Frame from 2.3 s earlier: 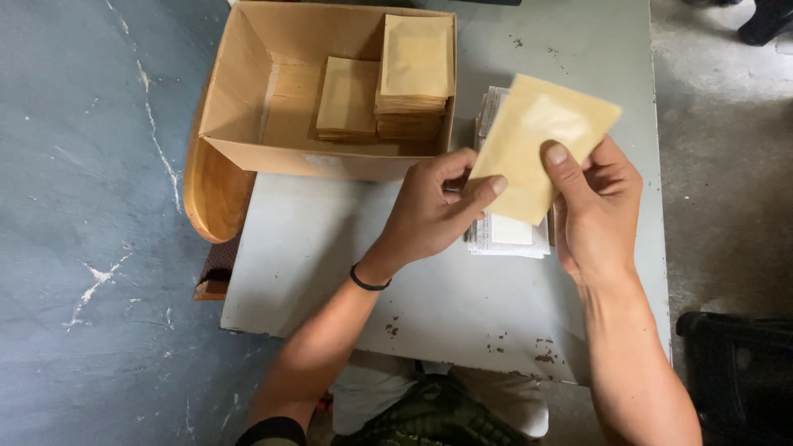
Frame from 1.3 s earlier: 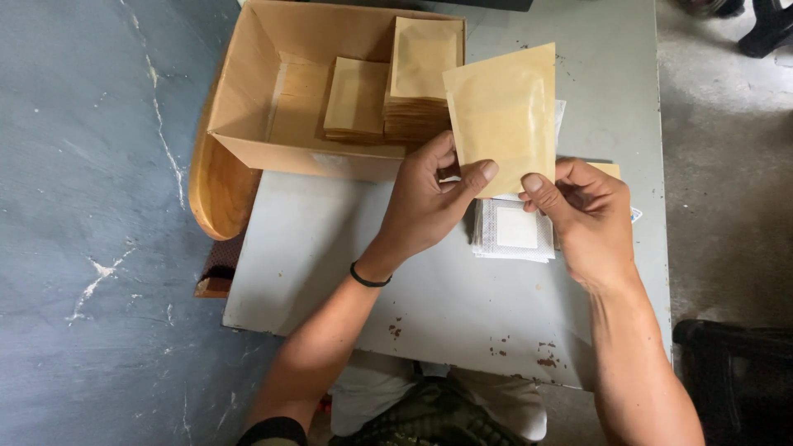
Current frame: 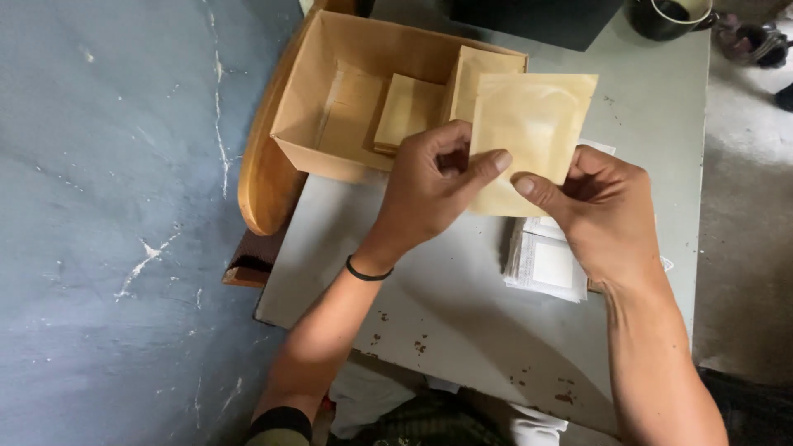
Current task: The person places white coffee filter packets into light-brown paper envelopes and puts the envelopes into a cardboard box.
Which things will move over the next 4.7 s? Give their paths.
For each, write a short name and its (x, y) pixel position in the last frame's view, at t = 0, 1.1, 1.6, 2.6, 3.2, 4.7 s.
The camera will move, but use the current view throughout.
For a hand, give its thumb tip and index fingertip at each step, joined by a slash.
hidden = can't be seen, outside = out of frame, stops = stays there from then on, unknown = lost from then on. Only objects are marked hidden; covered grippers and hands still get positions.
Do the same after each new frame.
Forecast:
light-brown paper envelope: (528, 141) (406, 97) (411, 104) (414, 110) stops
light-brown paper envelope: (620, 234) (620, 234) (620, 234) (620, 234) (636, 246) (576, 170)
left hand: (507, 155)/(446, 175) (398, 105)/(381, 104) (400, 107)/(380, 100) (562, 184)/(571, 177) (549, 209)/(559, 208) (538, 187)/(530, 209)
right hand: (518, 182)/(523, 155) (565, 68)/(574, 60) (589, 63)/(595, 61) (628, 211)/(620, 195) (620, 235)/(622, 204) (548, 229)/(562, 203)

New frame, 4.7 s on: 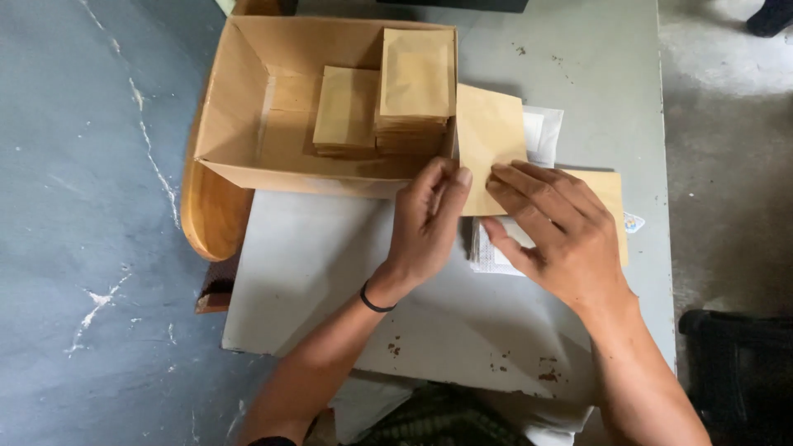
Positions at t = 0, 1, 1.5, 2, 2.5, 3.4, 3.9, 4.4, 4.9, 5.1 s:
light-brown paper envelope: (492, 151) (540, 141) (524, 147) (521, 140) (511, 140) (512, 140) (512, 141) (511, 141) (468, 159) (443, 185)
left hand: (464, 173)/(462, 197) (488, 194)/(492, 204) (494, 204)/(493, 192) (496, 197)/(496, 177) (497, 194)/(491, 174) (486, 191)/(487, 179) (492, 189)/(490, 183) (489, 187)/(487, 180) (459, 159)/(498, 151) (430, 160)/(506, 164)
right hand: (482, 216)/(492, 186) (532, 184)/(522, 184) (507, 201)/(506, 193) (501, 204)/(510, 188) (512, 194)/(506, 191) (506, 194)/(506, 190) (499, 198)/(503, 190) (504, 195)/(503, 192) (498, 210)/(491, 211) (483, 244)/(480, 230)

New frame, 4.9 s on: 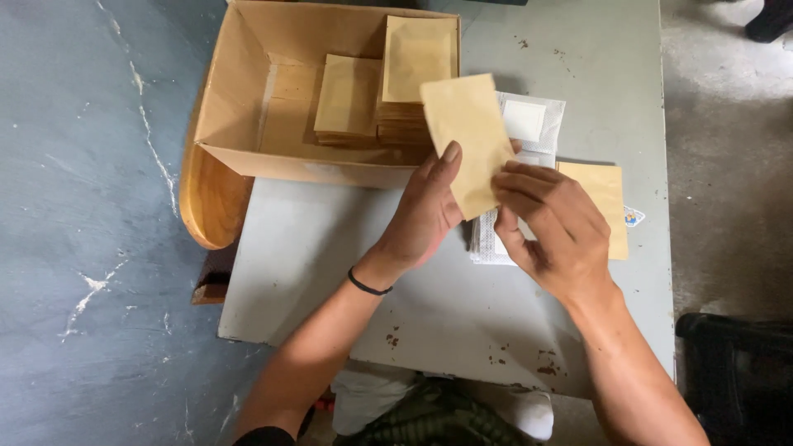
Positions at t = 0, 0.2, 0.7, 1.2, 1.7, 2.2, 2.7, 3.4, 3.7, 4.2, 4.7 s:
light-brown paper envelope: (472, 144) (445, 170) (441, 177) (426, 169) (431, 174) (432, 173) (406, 155) (398, 152) (395, 148) (409, 150) (406, 148)
left hand: (464, 139)/(502, 136) (435, 140)/(511, 147) (402, 135)/(426, 98) (367, 131)/(403, 96) (373, 128)/(406, 104) (399, 132)/(404, 88) (385, 117)/(426, 134) (375, 111)/(429, 133) (374, 109)/(424, 128) (399, 122)/(388, 86) (389, 119)/(387, 89)
right hand: (502, 192)/(495, 193) (487, 225)/(484, 212) (489, 218)/(506, 230) (475, 230)/(465, 223) (450, 238)/(450, 233) (439, 233)/(453, 214) (416, 200)/(423, 194) (423, 182)/(412, 189) (413, 197)/(401, 182) (552, 133)/(539, 118) (527, 149)/(541, 95)

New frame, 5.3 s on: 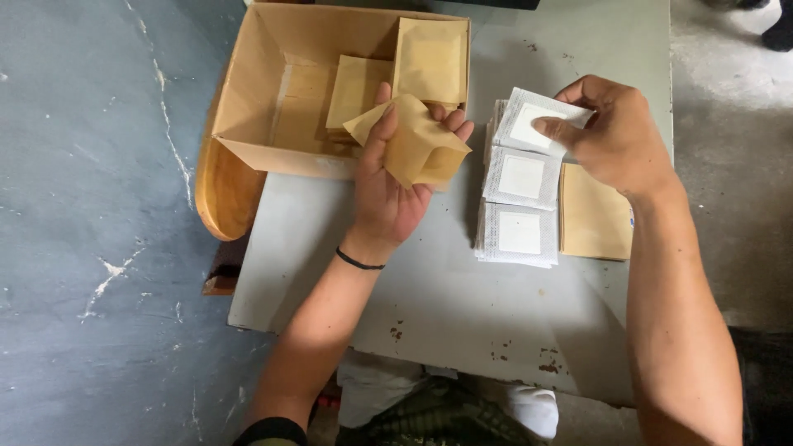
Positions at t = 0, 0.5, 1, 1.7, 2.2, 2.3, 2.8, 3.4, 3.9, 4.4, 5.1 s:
light-brown paper envelope: (410, 140) (388, 128) (379, 121) (388, 122) (407, 128) (409, 130) (415, 135) (420, 137) stops
white coffee filter packet: (541, 124) (490, 161) (486, 173) (477, 182) (474, 199) (475, 201) (471, 210) (472, 216) (480, 213) (472, 219) (484, 211)
left hand: (392, 109)/(393, 84) (371, 102)/(356, 78) (382, 100)/(328, 54) (391, 102)/(345, 53) (413, 114)/(376, 53) (414, 113)/(379, 54) (423, 117)/(389, 58) (431, 121)/(399, 60) (435, 125)/(402, 59) stops
right hand: (536, 124)/(559, 125) (505, 159)/(523, 146) (503, 166)/(505, 155) (494, 173)/(493, 158) (492, 164)/(488, 187) (491, 167)/(497, 194) (490, 171)/(490, 200) (486, 178)/(486, 200) (488, 175)/(490, 189) (482, 184)/(489, 199) (486, 177)/(488, 175)

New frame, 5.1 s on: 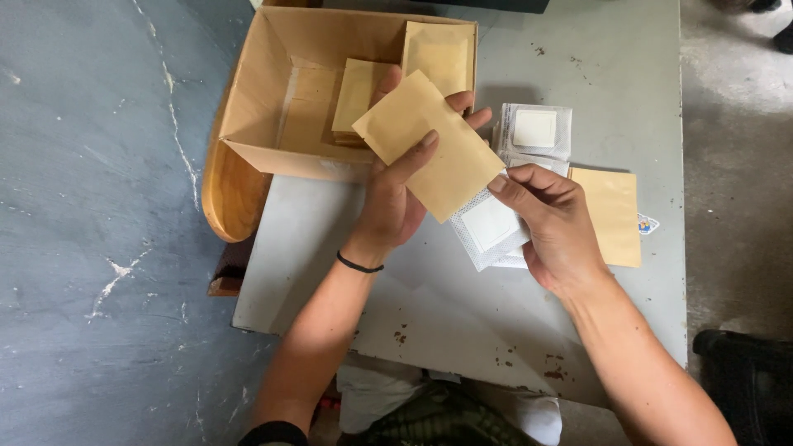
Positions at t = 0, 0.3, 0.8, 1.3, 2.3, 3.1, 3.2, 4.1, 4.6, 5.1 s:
light-brown paper envelope: (429, 144) (429, 147) (435, 148) (431, 147) (424, 139) (426, 133) (427, 129) (434, 134) (439, 135) (435, 127)
white coffee filter packet: (488, 219) (489, 221) (493, 218) (484, 216) (474, 208) (481, 199) (483, 196) stops
left hand: (436, 137)/(406, 69) (434, 132)/(406, 76) (442, 132)/(412, 72) (430, 130)/(416, 77) (412, 120)/(456, 93) (417, 125)/(454, 77) (422, 123)/(460, 86) (428, 130)/(467, 93) (432, 131)/(470, 97) (456, 145)/(477, 103)
right hand: (491, 184)/(493, 182) (490, 187)/(493, 188) (498, 179)/(490, 180) (485, 206)/(501, 174) (478, 202)/(491, 170) (490, 189)/(497, 170) (494, 188)/(501, 168) (477, 203)/(491, 168) (480, 199)/(492, 165) (483, 194)/(494, 165)

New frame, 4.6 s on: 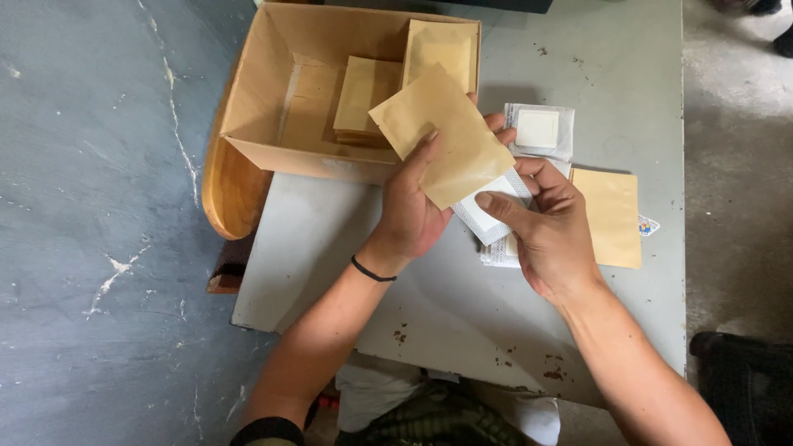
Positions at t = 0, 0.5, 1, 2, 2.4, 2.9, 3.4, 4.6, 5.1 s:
light-brown paper envelope: (442, 135) (439, 127) (442, 131) (441, 126) (446, 120) (481, 105) (426, 142) (440, 157) (439, 155)
white coffee filter packet: (489, 198) (491, 199) (493, 199) (495, 194) (509, 190) (563, 187) (481, 219) (483, 229) (482, 229)
left hand: (436, 131)/(474, 98) (461, 145)/(481, 103) (462, 148)/(497, 113) (470, 147)/(499, 119) (483, 162)/(488, 152) (510, 177)/(492, 147) (449, 150)/(503, 147) (434, 142)/(460, 93) (418, 136)/(413, 77)
right hand: (483, 200)/(495, 166) (486, 195)/(497, 165) (484, 199)/(504, 168) (487, 197)/(517, 168) (488, 186)/(510, 169) (529, 172)/(574, 166) (481, 241)/(480, 206) (484, 201)/(486, 218) (482, 198)/(483, 208)

